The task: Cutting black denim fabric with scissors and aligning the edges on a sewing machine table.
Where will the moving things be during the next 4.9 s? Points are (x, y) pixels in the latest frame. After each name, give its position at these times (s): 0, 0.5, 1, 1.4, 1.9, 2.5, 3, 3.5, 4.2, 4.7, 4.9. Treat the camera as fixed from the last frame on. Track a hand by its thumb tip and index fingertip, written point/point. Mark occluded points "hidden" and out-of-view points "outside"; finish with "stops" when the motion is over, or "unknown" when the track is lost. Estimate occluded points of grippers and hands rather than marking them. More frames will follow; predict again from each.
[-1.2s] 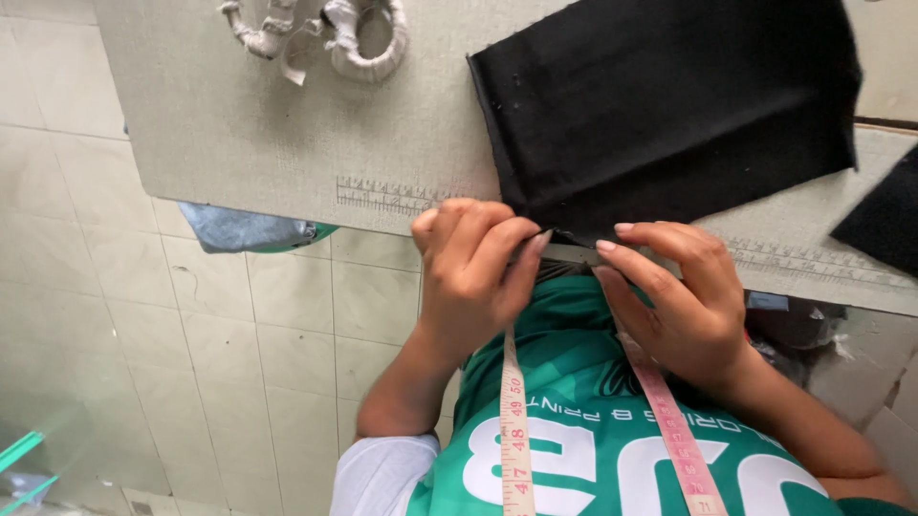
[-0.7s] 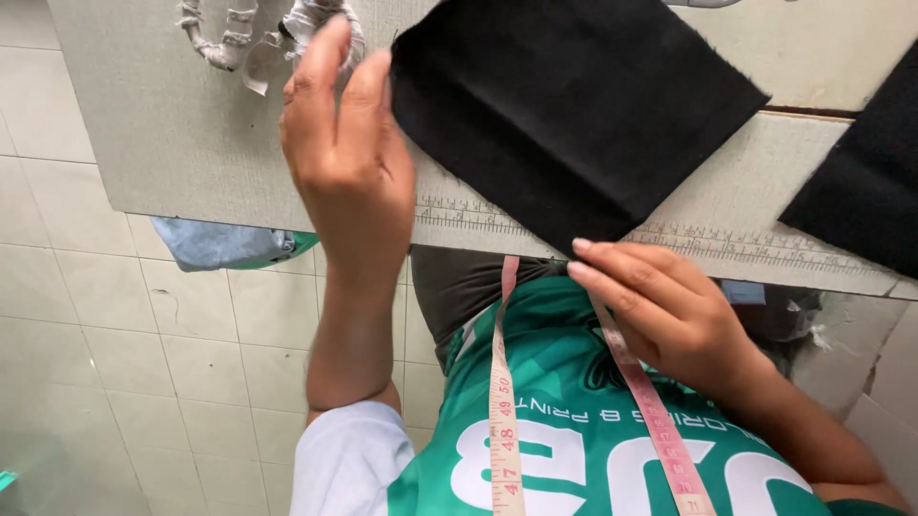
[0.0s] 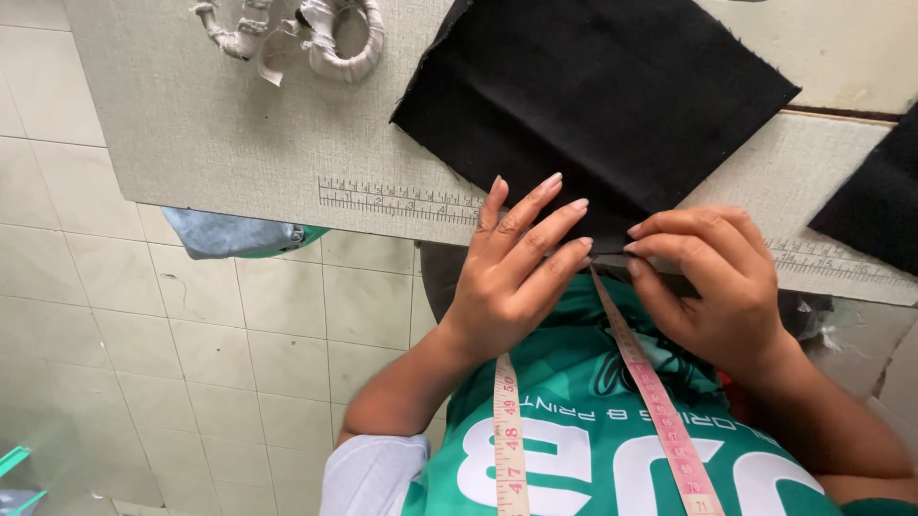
black denim fabric piece: (591, 100) (595, 103) (593, 102) (577, 104) (571, 105) (573, 106) (572, 101) (601, 132) stops
left hand: (588, 257)/(584, 250) (582, 250)/(580, 246) (580, 249)/(571, 250) (585, 264)/(598, 234) (586, 263)/(601, 237) (595, 275)/(605, 239) (393, 167)/(366, 126) (441, 207)/(480, 211) (444, 227)/(441, 228) (455, 205)/(448, 210) (458, 199)/(448, 208)
right hand: (632, 251)/(638, 251) (627, 221)/(633, 229) (622, 212)/(632, 221) (618, 208)/(638, 208) (614, 269)/(622, 237) (609, 282)/(618, 228) (605, 278)/(603, 235) (692, 264)/(683, 225) stops

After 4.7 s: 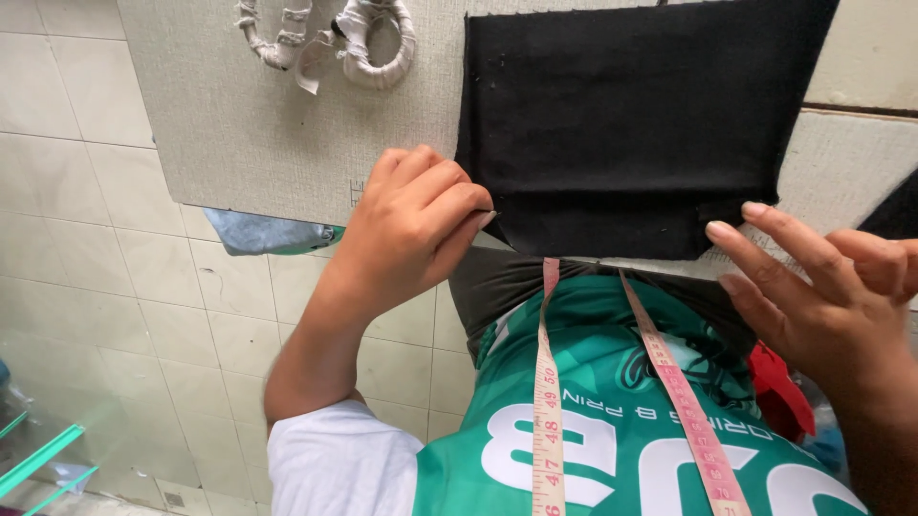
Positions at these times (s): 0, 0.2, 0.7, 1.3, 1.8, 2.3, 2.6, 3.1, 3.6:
black denim fabric piece: (635, 132) (636, 131) (638, 129) (631, 128) (639, 148) stops
left hand: (487, 205)/(479, 210) (489, 198)/(479, 208) (502, 210)/(486, 214) (501, 223)/(496, 211) (499, 233)/(498, 233) (491, 240)/(506, 247) (493, 234)/(510, 248) (499, 241)/(503, 237) (495, 233)/(501, 230)
right hand: (730, 274)/(722, 232) (728, 273)/(722, 232) (729, 272)/(722, 233) (726, 286)/(722, 225) (706, 282)/(725, 246) (714, 276)/(719, 263) (713, 272)/(709, 266) (737, 253)/(726, 250) (733, 234)/(727, 246)

